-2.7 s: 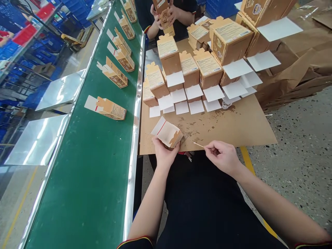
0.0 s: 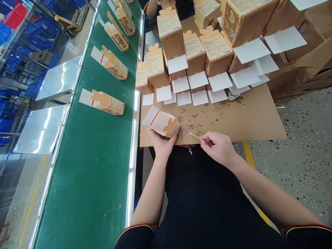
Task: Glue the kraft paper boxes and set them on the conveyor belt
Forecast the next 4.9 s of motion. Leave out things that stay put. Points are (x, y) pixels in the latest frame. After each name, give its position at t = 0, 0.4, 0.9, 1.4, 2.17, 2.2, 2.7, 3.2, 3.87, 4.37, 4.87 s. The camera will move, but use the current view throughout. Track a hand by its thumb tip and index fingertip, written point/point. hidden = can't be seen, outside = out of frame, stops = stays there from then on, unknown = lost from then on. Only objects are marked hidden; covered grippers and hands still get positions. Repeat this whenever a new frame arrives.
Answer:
cotton swab: (196, 136) (197, 139) (213, 134) (207, 140) (203, 138) (201, 137) (186, 133) (199, 138) (211, 134) (226, 130) (231, 118)
kraft paper box: (163, 122) (148, 124) (102, 43) stops
kraft paper box: (144, 77) (144, 77) (144, 77) (141, 75) (137, 129) (135, 130) (157, 124) (167, 127) (106, 133) (101, 78) (101, 78)
kraft paper box: hidden hidden hidden hidden (146, 76) (146, 76) (146, 76) (146, 76) (146, 76) (146, 76) (145, 92)
left hand: (176, 132)/(156, 126) (163, 131)/(143, 128) (115, 139)/(88, 144) (149, 83)/(143, 85) (147, 137)/(145, 125) (147, 135)/(144, 123) (164, 126)/(148, 117) (179, 134)/(157, 128) (123, 129)/(100, 136) (107, 119)/(97, 118) (151, 93)/(147, 93)
right hand: (203, 140)/(204, 146) (204, 142)/(206, 147) (217, 135)/(219, 141) (211, 143)/(214, 150) (209, 139)/(212, 147) (208, 139)/(210, 146) (189, 136)/(191, 142) (205, 142)/(206, 149) (214, 137)/(216, 142) (231, 132)/(232, 136) (237, 119)/(237, 126)

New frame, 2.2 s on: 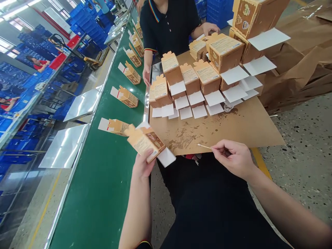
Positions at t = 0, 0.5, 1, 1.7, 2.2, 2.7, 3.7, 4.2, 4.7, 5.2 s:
cotton swab: (204, 147) (191, 144) (203, 148) (214, 144) (228, 139) (231, 127) (192, 140) (187, 145) (198, 143) (209, 143)
kraft paper box: (146, 142) (163, 135) (173, 138) (122, 145) (123, 103) stops
kraft paper box: (154, 97) (154, 97) (154, 97) (154, 97) (154, 97) (153, 109) (160, 129) (167, 131) (173, 132) (117, 143)
left hand: (155, 147)/(152, 136) (170, 138)/(156, 130) (184, 144)/(163, 140) (134, 142)/(114, 149) (122, 133)/(114, 133) (158, 110)/(154, 110) (169, 136)/(160, 131) (177, 141)/(165, 133) (181, 144)/(169, 134) (136, 141)/(119, 142)
right hand: (211, 148)/(214, 155) (194, 146)/(196, 152) (209, 152)/(211, 158) (217, 147)/(220, 151) (233, 141)/(235, 145) (235, 129)/(237, 135) (200, 141)/(201, 147) (195, 148)/(196, 154) (205, 146)/(206, 152) (215, 146)/(216, 152)

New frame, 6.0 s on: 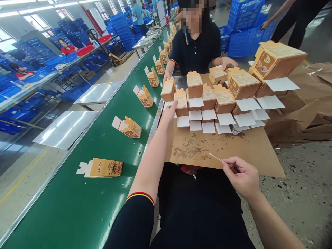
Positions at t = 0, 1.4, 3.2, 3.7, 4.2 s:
cotton swab: (215, 157) (190, 157) (214, 152) (233, 157) hidden
kraft paper box: (169, 109) (175, 136) (116, 155) (146, 108) (146, 108)
kraft paper box: hidden hidden (177, 85) (177, 85) (154, 101)
left hand: (179, 102)/(176, 107) (180, 146)/(169, 138) (130, 160)/(111, 159) (141, 119)/(136, 116) (154, 112)/(151, 102)
right hand: (222, 160)/(222, 165) (192, 160)/(195, 165) (219, 156)/(221, 159) (239, 163)/(239, 166) unknown

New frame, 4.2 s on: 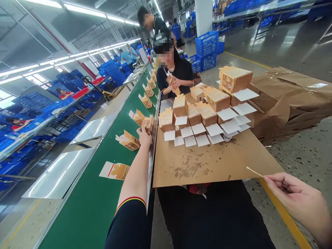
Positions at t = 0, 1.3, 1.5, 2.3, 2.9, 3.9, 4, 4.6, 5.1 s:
cotton swab: hidden (225, 135) (227, 138) (190, 174) (208, 171) (221, 166) (220, 166) (213, 168) (218, 163)
kraft paper box: (148, 126) (162, 153) (165, 160) (171, 158) (178, 163) (110, 179) (111, 179) (119, 170) (117, 148)

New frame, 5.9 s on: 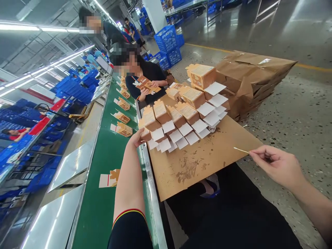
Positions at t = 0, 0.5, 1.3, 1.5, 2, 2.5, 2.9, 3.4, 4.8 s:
cotton swab: (242, 150) (222, 133) (190, 171) (194, 169) (211, 163) (214, 159) (220, 154) (224, 149) (192, 172)
kraft paper box: (146, 134) (135, 144) (165, 170) (170, 168) (175, 168) (136, 196) (122, 151) stops
kraft paper box: hidden hidden hidden hidden hidden (145, 132) (145, 132) (143, 132) (167, 170)
left hand: (146, 128)/(145, 131) (137, 146)/(136, 146) (171, 170)/(162, 168) (178, 170)/(164, 168) (185, 171)/(169, 169) (147, 187)/(124, 195) (127, 213)/(103, 237) (144, 130)/(143, 135) (180, 170)/(164, 168)
right hand: (245, 151)/(251, 158) (228, 135)/(231, 138) (194, 171)/(196, 175) (200, 170)/(202, 175) (217, 164)/(219, 168) (217, 160)/(221, 164) (223, 155)/(228, 159) (229, 151)/(233, 154) (196, 173)/(199, 177)

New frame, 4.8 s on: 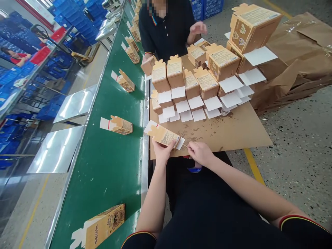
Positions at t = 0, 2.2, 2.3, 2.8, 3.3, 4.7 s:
cotton swab: (185, 146) (237, 133) (237, 125) (226, 111) (187, 143) (203, 144)
kraft paper box: (163, 135) (117, 130) stops
kraft paper box: (149, 66) hidden (132, 103) (154, 140) (165, 134) (141, 148)
right hand: (189, 147)/(190, 152) (242, 136)/(241, 141) (241, 127)/(241, 133) (226, 111)/(233, 115) (192, 146)/(193, 150) (208, 147)/(209, 151)

